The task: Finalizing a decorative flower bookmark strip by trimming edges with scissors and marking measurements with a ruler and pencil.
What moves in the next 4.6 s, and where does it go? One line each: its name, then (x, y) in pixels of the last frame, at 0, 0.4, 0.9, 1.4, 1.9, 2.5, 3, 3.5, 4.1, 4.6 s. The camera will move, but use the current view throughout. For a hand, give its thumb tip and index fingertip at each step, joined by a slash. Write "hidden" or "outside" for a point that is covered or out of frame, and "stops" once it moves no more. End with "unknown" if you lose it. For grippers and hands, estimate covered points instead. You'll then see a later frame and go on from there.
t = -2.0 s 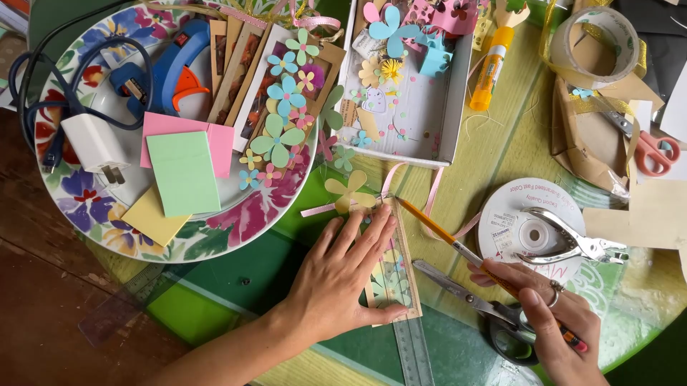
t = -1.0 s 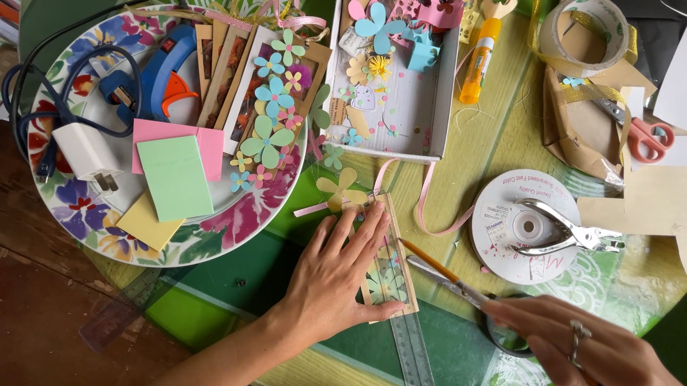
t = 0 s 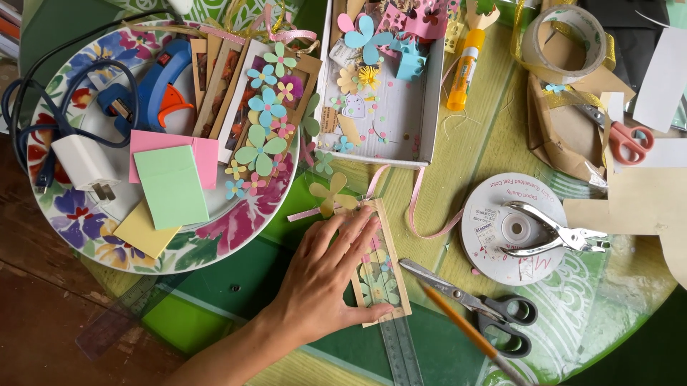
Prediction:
flower bookmark with kraft frame and pink ribbon: (377, 263) (378, 258) (373, 259) (376, 256) (373, 246) (374, 248) (378, 223) (382, 231) (366, 81) (374, 80)
clear plastic ruler: (393, 322) (378, 324) (348, 326) (346, 311) (334, 305) (337, 319) stops
yellow pencil: (478, 339) (484, 310) (389, 317) (387, 304) (369, 298) (525, 198) (541, 192) stops
large black-handled scissors: (471, 302) (471, 302) (471, 302) (471, 302) (471, 302) (471, 302) (473, 290) (467, 298) (429, 245) (435, 261)
left hand: (393, 308)/(377, 220) (375, 306)/(362, 225) (367, 314)/(340, 230) (363, 317)/(342, 239) (356, 315)/(333, 235) (378, 283)/(328, 218) (353, 236)/(362, 179) (372, 227)/(374, 207) (401, 152)/(364, 59) (411, 192)/(356, 67)
right hand: (657, 376)/(645, 354) (477, 360)/(460, 330) (410, 347)/(394, 315) (416, 344)/(391, 309) (396, 333)/(383, 304) (566, 223)/(537, 177) (487, 341)/(497, 303) (495, 319)/(497, 297) (427, 266)/(389, 229) (430, 317)/(389, 267)

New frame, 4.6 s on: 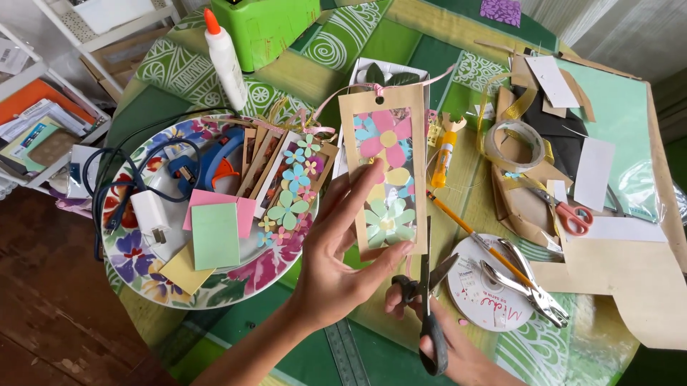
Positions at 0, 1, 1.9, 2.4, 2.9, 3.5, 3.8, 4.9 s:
flower bookmark with kraft frame and pink ribbon: (385, 172) (401, 179) (407, 183) stops
left hand: (408, 242)/(376, 165) (419, 251)/(407, 182) (424, 254)/(409, 187) (425, 255)/(409, 187) (427, 253)/(409, 193) (424, 251)/(405, 195) stops
right hand: (424, 343)/(390, 313) (423, 326)/(397, 298) (424, 327)/(399, 297) (424, 329)/(400, 296) (422, 325)/(402, 306) (419, 321)/(403, 310) (415, 317)/(405, 315) (410, 313)/(410, 318)

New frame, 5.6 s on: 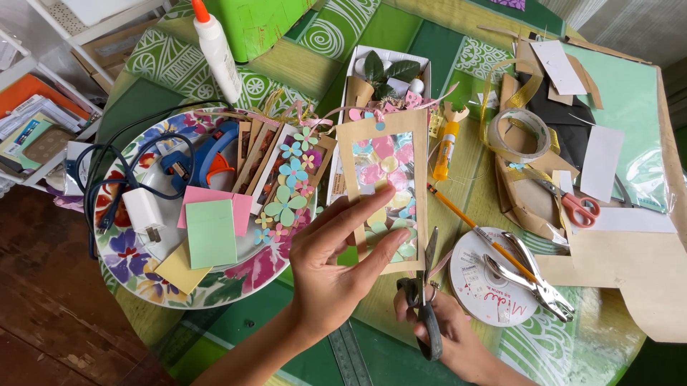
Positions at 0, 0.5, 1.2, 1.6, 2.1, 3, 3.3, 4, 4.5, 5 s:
flower bookmark with kraft frame and pink ribbon: (386, 194) (403, 203) (403, 204) (403, 204) (403, 204) (428, 222) (428, 222) (422, 226) (422, 235) (421, 233)
large black-handled scissors: (423, 289) (428, 287) (428, 275) (427, 273) (426, 273) (447, 276) (446, 272) (447, 287) stops
left hand: (404, 232)/(388, 192) (414, 241)/(406, 199) (415, 237)/(405, 198) (415, 238)/(405, 200) (415, 236)/(405, 198) (438, 258)/(429, 215) (437, 257)/(428, 214) (405, 235)/(403, 202) (408, 235)/(403, 195) (400, 233)/(401, 203)
right hand: (416, 325)/(402, 320) (423, 320)/(408, 315) (415, 311)/(411, 315) (413, 308)/(412, 315) (413, 307)/(414, 316) (430, 308)/(421, 307) (428, 304)/(420, 307) (434, 315)/(413, 301) (435, 323)/(426, 310) (441, 321)/(419, 312)

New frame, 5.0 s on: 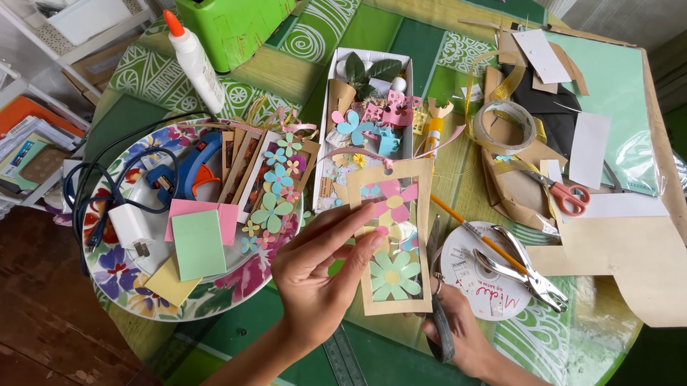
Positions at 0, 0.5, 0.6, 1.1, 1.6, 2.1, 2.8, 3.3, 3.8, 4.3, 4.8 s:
flower bookmark with kraft frame and pink ribbon: (393, 238) (371, 246) (366, 252) (313, 231) (360, 240) (380, 249) (385, 256) stops
large black-handled scissors: (435, 289) (420, 298) (413, 299) (396, 302) (414, 294) (423, 288) (427, 287) (425, 283) (425, 279) (422, 273) (422, 270)
left hand: (373, 239)/(370, 210) (389, 256)/(379, 216) (378, 249)/(385, 227) (325, 224)/(304, 185) (374, 235)/(355, 194) (395, 246)/(381, 201) (399, 249)/(383, 207) stops
right hand: (426, 324)/(407, 315) (417, 334)/(397, 315) (412, 337)/(395, 313) (403, 345)/(390, 332) (409, 330)/(391, 318) (412, 318)/(393, 294) (411, 318)/(394, 292) (412, 313)/(393, 289) (412, 313)/(391, 294) (412, 310)/(409, 318) (411, 303)/(394, 303)

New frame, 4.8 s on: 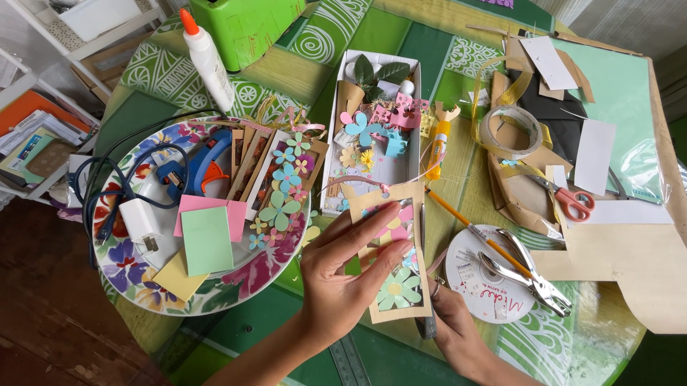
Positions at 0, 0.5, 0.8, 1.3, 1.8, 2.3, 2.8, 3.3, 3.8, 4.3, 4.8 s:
flower bookmark with kraft frame and pink ribbon: (392, 253) (391, 255) (381, 255) (392, 259) (414, 276) (413, 273) (413, 271) (411, 269) (422, 283) (421, 280) (409, 263)
large black-handled scissors: (426, 271) (431, 285) (425, 292) (431, 287) (444, 277) (443, 273) (442, 269) (442, 267) (451, 265) (450, 262) (498, 248)
left hand: (405, 246)/(393, 208) (404, 252)/(388, 206) (393, 245)/(381, 195) (405, 253)/(389, 211) (426, 267)/(422, 226) (425, 265)/(420, 225) (425, 264)/(421, 227) (426, 262)/(420, 224) (435, 274)/(432, 233) (435, 271)/(430, 231) (418, 256)/(417, 211)
right hand: (416, 303)/(398, 303) (413, 316)/(390, 281) (415, 320)/(396, 306) (415, 319)/(404, 307) (424, 306)/(406, 280) (426, 306)/(407, 282) (423, 302)/(408, 294) (425, 298)/(409, 297) (434, 300)/(413, 280) (432, 298)/(413, 283) (467, 287)/(445, 278)

